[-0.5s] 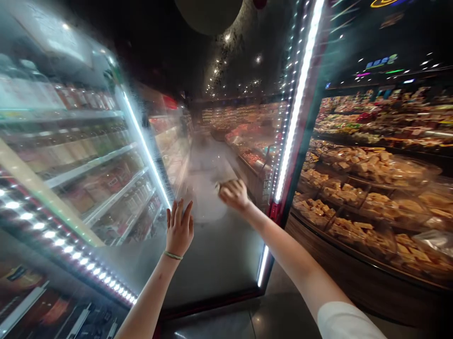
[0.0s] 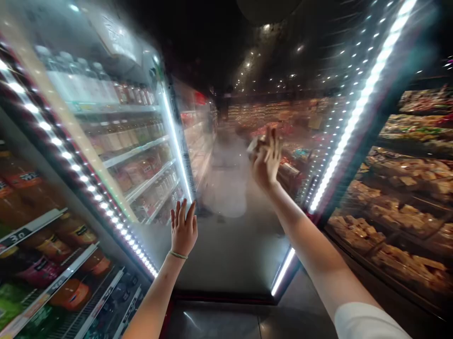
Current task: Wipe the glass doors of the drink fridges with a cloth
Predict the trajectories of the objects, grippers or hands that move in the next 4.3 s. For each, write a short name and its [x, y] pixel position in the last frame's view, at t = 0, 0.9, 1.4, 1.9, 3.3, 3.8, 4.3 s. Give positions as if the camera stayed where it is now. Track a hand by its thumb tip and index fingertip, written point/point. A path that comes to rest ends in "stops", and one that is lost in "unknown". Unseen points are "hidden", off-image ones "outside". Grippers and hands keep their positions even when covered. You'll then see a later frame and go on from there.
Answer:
white cloth: [258, 146] [189, 221] [178, 195] [158, 156] [67, 101] [104, 61] [147, 102]
left hand: [194, 216]/[195, 202] [164, 211]/[165, 198] [158, 203]/[157, 190] [145, 202]/[144, 189] [85, 190]/[75, 173] [97, 168]/[84, 150] [108, 149]/[96, 129]
right hand: [252, 156]/[249, 152] [193, 220]/[181, 221] [185, 203]/[171, 199] [167, 168]/[148, 157] [87, 122]/[62, 111] [125, 84]/[92, 61] [163, 118]/[138, 110]

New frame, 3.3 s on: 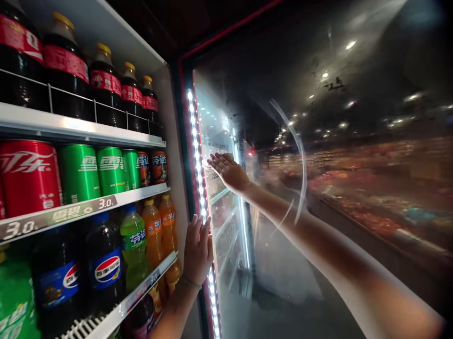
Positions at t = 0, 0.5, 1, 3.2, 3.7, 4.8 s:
white cloth: [214, 161] [260, 135] [286, 160] outside outside [209, 143]
left hand: [208, 237]/[211, 220] [226, 217]/[228, 199] [242, 200]/[244, 182] [360, 203]/[382, 181] [411, 170]/[442, 144] [215, 181]/[215, 168]
right hand: [222, 175]/[208, 168] [269, 148]/[251, 136] [298, 173]/[276, 167] outside outside [216, 146]/[204, 141]

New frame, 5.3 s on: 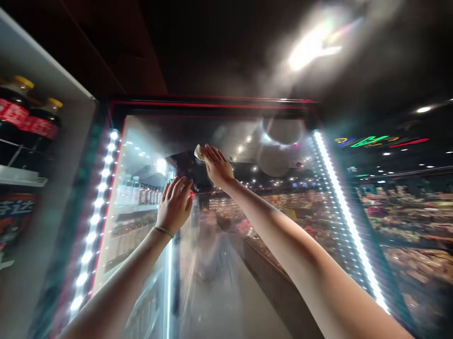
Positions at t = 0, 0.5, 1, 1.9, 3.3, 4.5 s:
white cloth: [201, 153] [284, 150] [300, 147] [129, 173] hidden [126, 163]
left hand: [190, 195]/[192, 181] [234, 187]/[234, 175] [216, 192]/[217, 178] [118, 212]/[117, 193] [218, 187]/[219, 174] [140, 235]/[142, 218]
right hand: [207, 160]/[201, 149] [283, 159]/[282, 145] [294, 149]/[298, 135] [129, 181]/[115, 173] unknown

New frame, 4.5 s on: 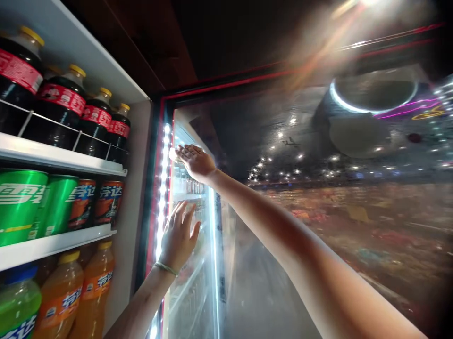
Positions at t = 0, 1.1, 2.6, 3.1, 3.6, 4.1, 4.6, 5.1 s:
white cloth: [179, 154] [440, 134] hidden [297, 190] [176, 252] [296, 217] outside [385, 260]
left hand: [197, 222]/[198, 206] [258, 220]/[260, 201] [273, 254]/[277, 232] [237, 256]/[240, 234] [166, 275]/[173, 249] [254, 265]/[256, 242] [410, 300]/[419, 273] [299, 299]/[302, 272]
right hand: [186, 161]/[178, 151] [418, 140]/[421, 118] unknown

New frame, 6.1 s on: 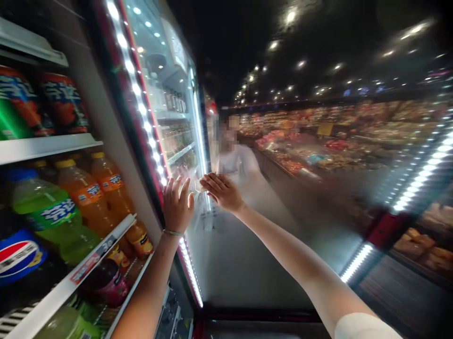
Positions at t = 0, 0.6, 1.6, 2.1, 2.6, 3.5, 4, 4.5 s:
white cloth: [207, 183] [333, 186] [255, 201] [188, 224] [253, 215] [304, 204] [338, 198] [284, 165]
left hand: [192, 195]/[191, 179] [286, 195]/[296, 181] [216, 212]/[217, 199] [181, 223]/[182, 209] [224, 216]/[224, 204] [348, 157]/[364, 139] [303, 187]/[317, 173] [248, 197]/[250, 183]
right hand: [210, 194]/[200, 182] [323, 193]/[329, 178] [245, 211]/[253, 196] [183, 231]/[179, 221] [250, 224]/[248, 213] unknown

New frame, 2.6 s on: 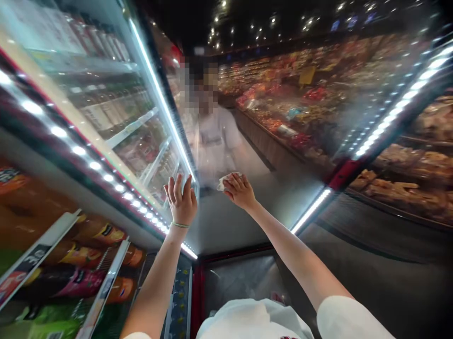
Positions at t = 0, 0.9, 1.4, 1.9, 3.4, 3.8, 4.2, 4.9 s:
white cloth: [226, 182] [275, 163] [306, 151] [250, 122] [342, 145] [331, 138] [198, 156] [172, 187]
left hand: [192, 190]/[190, 177] [320, 101]/[342, 73] [272, 145]/[286, 126] [215, 166]/[213, 150] [267, 167]/[272, 151] [246, 169]/[246, 153] [172, 186]/[164, 171] [157, 201]/[150, 187]

